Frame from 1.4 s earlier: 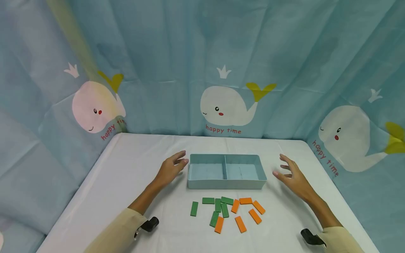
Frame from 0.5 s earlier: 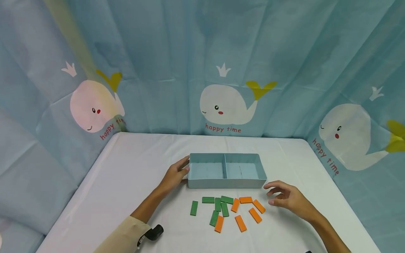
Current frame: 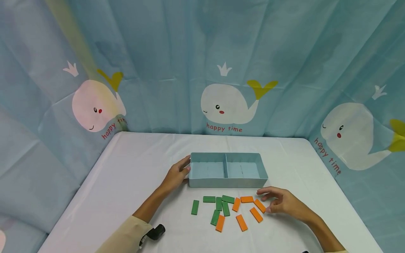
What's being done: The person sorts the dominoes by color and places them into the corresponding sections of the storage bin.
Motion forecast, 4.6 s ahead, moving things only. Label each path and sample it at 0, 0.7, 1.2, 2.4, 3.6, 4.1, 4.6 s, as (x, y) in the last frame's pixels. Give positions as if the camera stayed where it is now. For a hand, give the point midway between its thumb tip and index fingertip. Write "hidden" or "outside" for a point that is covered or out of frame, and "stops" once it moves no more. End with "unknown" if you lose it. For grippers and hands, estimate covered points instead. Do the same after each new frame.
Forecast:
orange domino: (260, 206) (260, 205) (259, 204) (250, 185) (236, 174) (228, 172) (221, 169)
right hand: (260, 202) (256, 206) (255, 204) (248, 185) (233, 175) (224, 173) (217, 170)

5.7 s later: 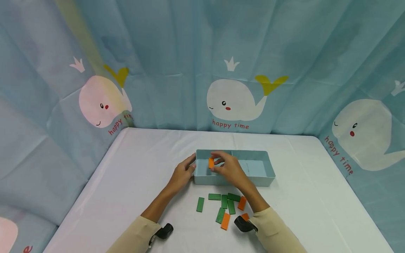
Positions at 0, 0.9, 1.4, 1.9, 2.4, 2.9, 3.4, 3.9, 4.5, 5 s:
orange domino: (211, 163) (207, 164) (204, 165) (201, 166) stops
right hand: (207, 162) (201, 163) (198, 163) (199, 161) (202, 163) (213, 170) (227, 179) (236, 188) (246, 200) (254, 207)

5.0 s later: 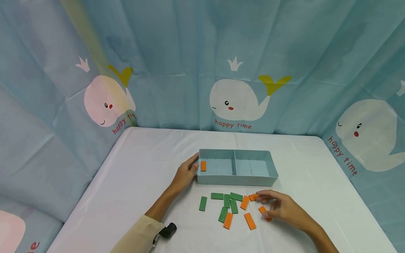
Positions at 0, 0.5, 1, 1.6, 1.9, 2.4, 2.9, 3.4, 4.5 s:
orange domino: (265, 214) (265, 214) (265, 213) (262, 207) (259, 200) (253, 192) (247, 187) (241, 183) (228, 177)
right hand: (256, 206) (260, 212) (260, 214) (258, 206) (255, 200) (251, 191) (243, 187) (236, 183) (222, 177)

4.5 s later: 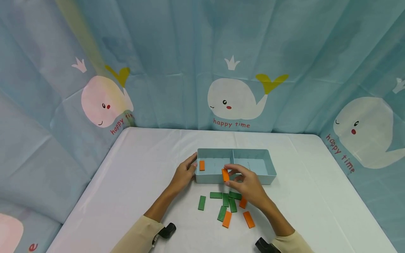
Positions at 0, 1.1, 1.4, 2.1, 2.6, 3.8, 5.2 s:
orange domino: (226, 176) (216, 167) (215, 167) (211, 164) (210, 163) (207, 166) (206, 165)
right hand: (221, 176) (211, 167) (209, 166) (206, 163) (204, 162) (203, 163) (212, 161)

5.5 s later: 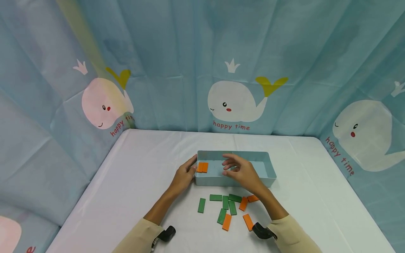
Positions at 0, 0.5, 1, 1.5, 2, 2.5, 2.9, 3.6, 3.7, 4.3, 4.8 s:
right hand: (218, 165) (226, 171) (234, 178) (241, 186) (245, 193) (250, 197) (253, 202) (251, 203) (250, 203) (247, 201) (241, 197)

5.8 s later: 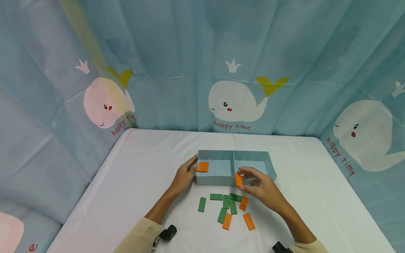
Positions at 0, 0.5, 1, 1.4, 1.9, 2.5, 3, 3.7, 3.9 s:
orange domino: (239, 181) (232, 174) (223, 170) (219, 167) (216, 164) (214, 163) (212, 163) (211, 164) (212, 167)
right hand: (235, 180) (228, 174) (218, 170) (215, 167) (210, 164) (209, 162) stops

